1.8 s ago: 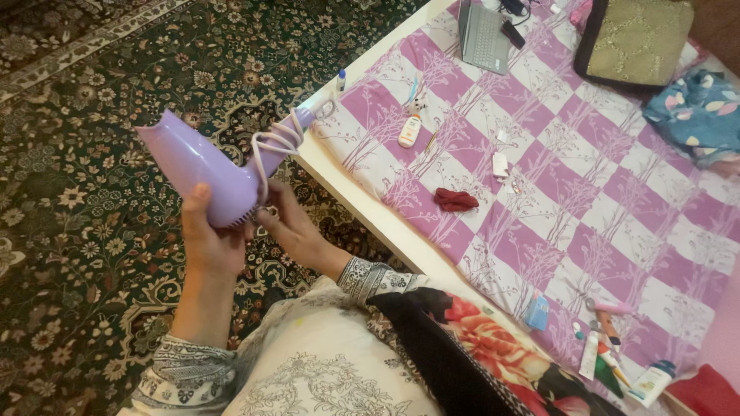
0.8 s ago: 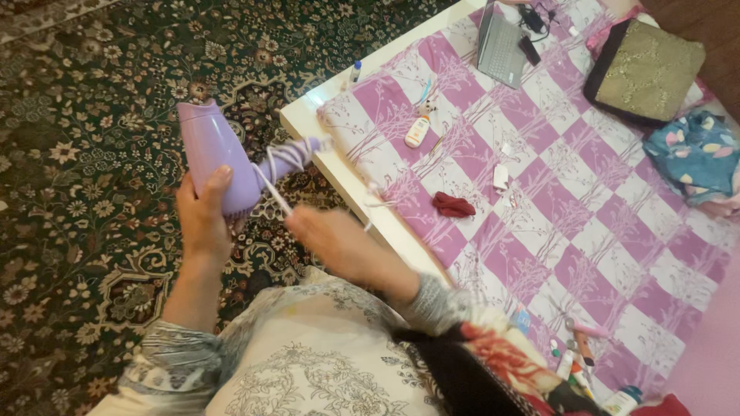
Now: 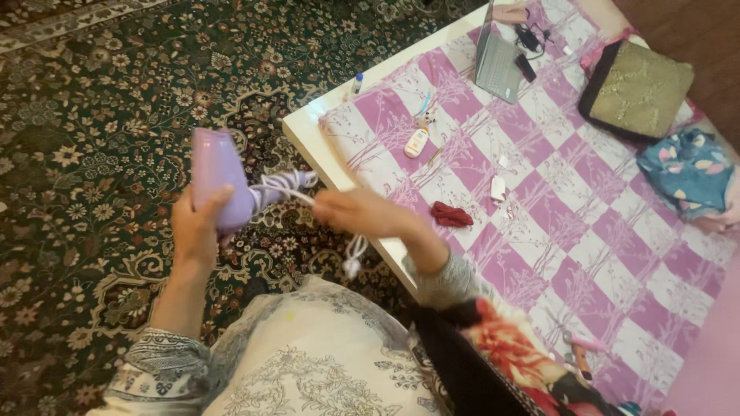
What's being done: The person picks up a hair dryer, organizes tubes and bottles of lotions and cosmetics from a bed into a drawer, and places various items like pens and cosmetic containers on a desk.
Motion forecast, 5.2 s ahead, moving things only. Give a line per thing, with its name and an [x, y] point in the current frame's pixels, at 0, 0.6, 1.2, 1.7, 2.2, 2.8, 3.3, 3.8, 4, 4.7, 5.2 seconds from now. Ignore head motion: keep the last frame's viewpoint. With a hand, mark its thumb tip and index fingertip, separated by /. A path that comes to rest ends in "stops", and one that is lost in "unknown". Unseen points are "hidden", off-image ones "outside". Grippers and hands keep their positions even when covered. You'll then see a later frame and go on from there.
lilac hair dryer with white cord: [229, 187] [229, 213] [93, 164] [57, 140] outside outside outside outside outside outside outside
left hand: [226, 187]/[227, 183] [196, 213]/[229, 186] [27, 165]/[96, 148] [67, 176]/[31, 165] outside outside outside outside outside outside outside
right hand: [317, 211]/[323, 220] [300, 181]/[313, 185] [227, 200]/[243, 213] [95, 112]/[109, 107] [78, 14]/[78, 35] outside outside outside outside outside outside

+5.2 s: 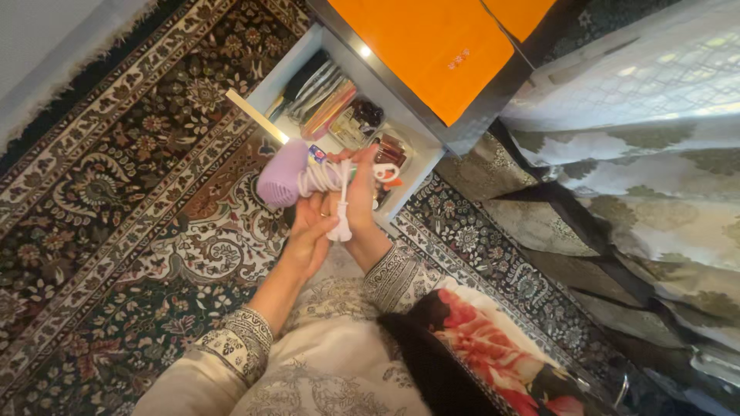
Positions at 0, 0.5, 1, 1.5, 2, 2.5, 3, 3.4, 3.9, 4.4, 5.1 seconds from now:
lilac hair dryer with white cord: [296, 176] [258, 159] [261, 143] [309, 109] [287, 124] [289, 130] [284, 119] [289, 121] hidden hidden hidden
left hand: [337, 223]/[320, 177] [307, 178]/[281, 155] [312, 167]/[280, 150] [326, 150]/[300, 132] [290, 196]/[273, 189] [292, 205]/[275, 199] [293, 207]/[279, 202] [282, 218]/[264, 210] [208, 308]/[173, 317] outside outside
right hand: [375, 150]/[356, 162] [332, 151]/[310, 155] [325, 159]/[312, 132] [326, 148]/[332, 115] [307, 155]/[307, 125] [305, 157]/[308, 129] [304, 140]/[289, 118] [313, 130]/[309, 116] [244, 175]/[234, 165] outside outside

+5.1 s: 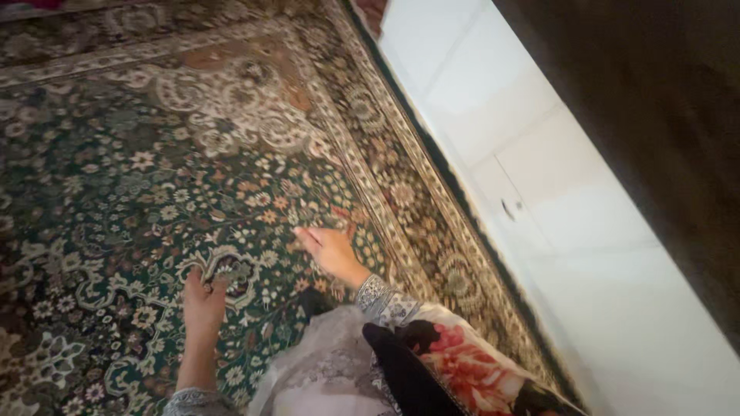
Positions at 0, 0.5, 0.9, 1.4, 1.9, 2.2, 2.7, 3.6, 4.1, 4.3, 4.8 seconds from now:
left hand: [224, 279]/[201, 265] [117, 249]/[77, 258] outside outside outside outside outside outside outside outside outside
right hand: [301, 236]/[305, 243] [190, 172]/[194, 140] [38, 126]/[31, 95] outside outside outside outside outside outside outside outside

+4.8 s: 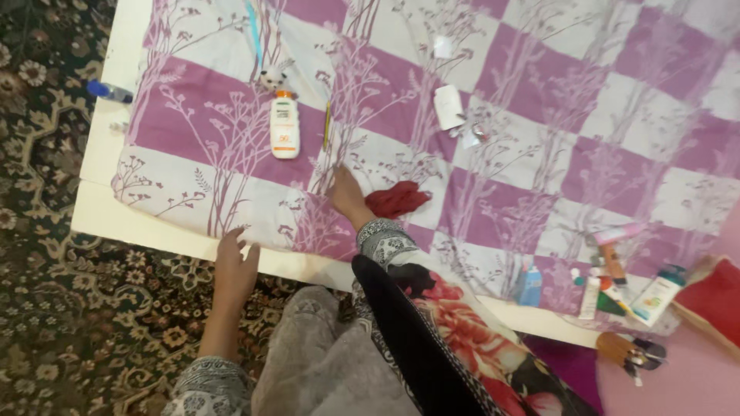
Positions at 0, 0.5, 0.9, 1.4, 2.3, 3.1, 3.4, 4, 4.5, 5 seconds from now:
small white panda-shaped container: [273, 79] [273, 79] [273, 77] [350, 138] [464, 251] [463, 226] [479, 232] stops
small light blue carton: [530, 285] [530, 285] [530, 285] [530, 285] [530, 285] [525, 274] [552, 280] [551, 306] [571, 393] outside
left hand: [256, 245]/[242, 227] [245, 211]/[235, 197] [236, 213]/[227, 201] [249, 203]/[242, 192] [446, 258]/[458, 236] [455, 232]/[450, 216] [461, 244]/[452, 220] [552, 318]/[542, 290] [552, 391]/[558, 352] outside
right hand: [331, 188]/[336, 166] [295, 185]/[292, 171] [272, 88]/[271, 55] [342, 142]/[354, 126] [473, 264]/[475, 243] [518, 290]/[536, 277] [542, 289]/[562, 276] [547, 326]/[569, 298] [616, 413]/[608, 394] outside

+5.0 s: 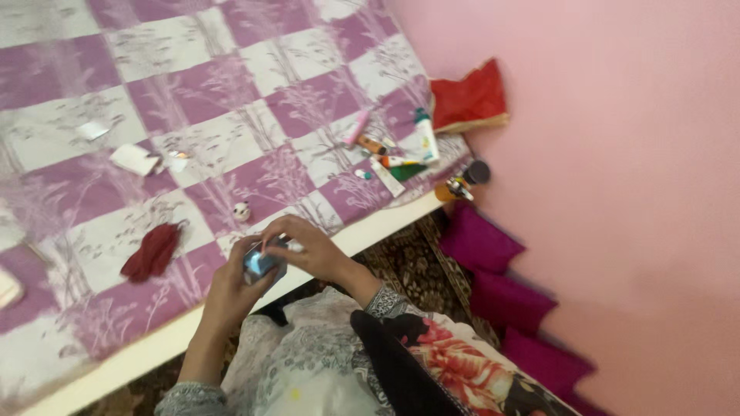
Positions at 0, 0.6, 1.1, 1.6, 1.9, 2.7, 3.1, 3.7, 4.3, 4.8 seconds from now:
small light blue carton: [260, 261] [318, 326] outside outside outside outside hidden hidden hidden hidden
left hand: [277, 269]/[260, 239] [334, 330]/[303, 307] [316, 411]/[278, 402] outside outside outside unknown
right hand: [268, 255]/[264, 244] [329, 329]/[315, 317] outside outside outside outside unknown

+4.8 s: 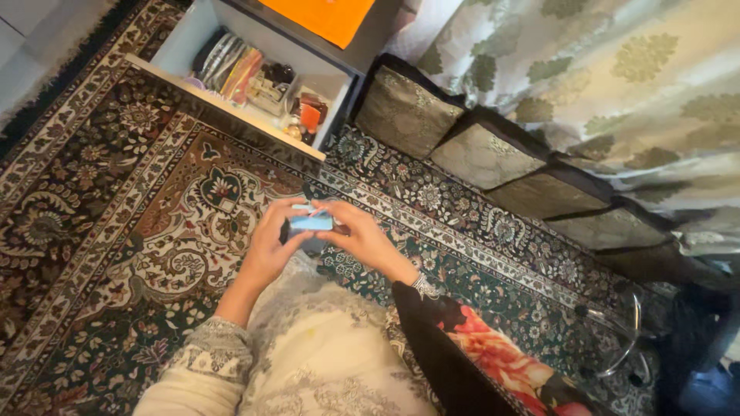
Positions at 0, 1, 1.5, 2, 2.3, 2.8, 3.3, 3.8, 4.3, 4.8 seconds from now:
small light blue carton: [310, 223] [327, 42] [317, 79] [282, 81] [272, 94] [274, 90] [307, 74] [293, 68] [218, 90] [232, 78]
left hand: [310, 236]/[303, 213] [271, 143]/[258, 142] [297, 159]/[285, 155] [300, 167]/[288, 164] [294, 172]/[283, 171] [290, 182]/[279, 180] [280, 158]/[277, 161] [293, 148]/[287, 149] stops
right hand: [320, 239]/[315, 209] [331, 50]/[331, 30] [329, 83]/[315, 71] [284, 86]/[285, 73] [274, 99]/[277, 88] [277, 96]/[279, 84] [309, 79]/[319, 70] [299, 73]/[307, 62] [221, 96]/[219, 81] [237, 84]/[238, 71]

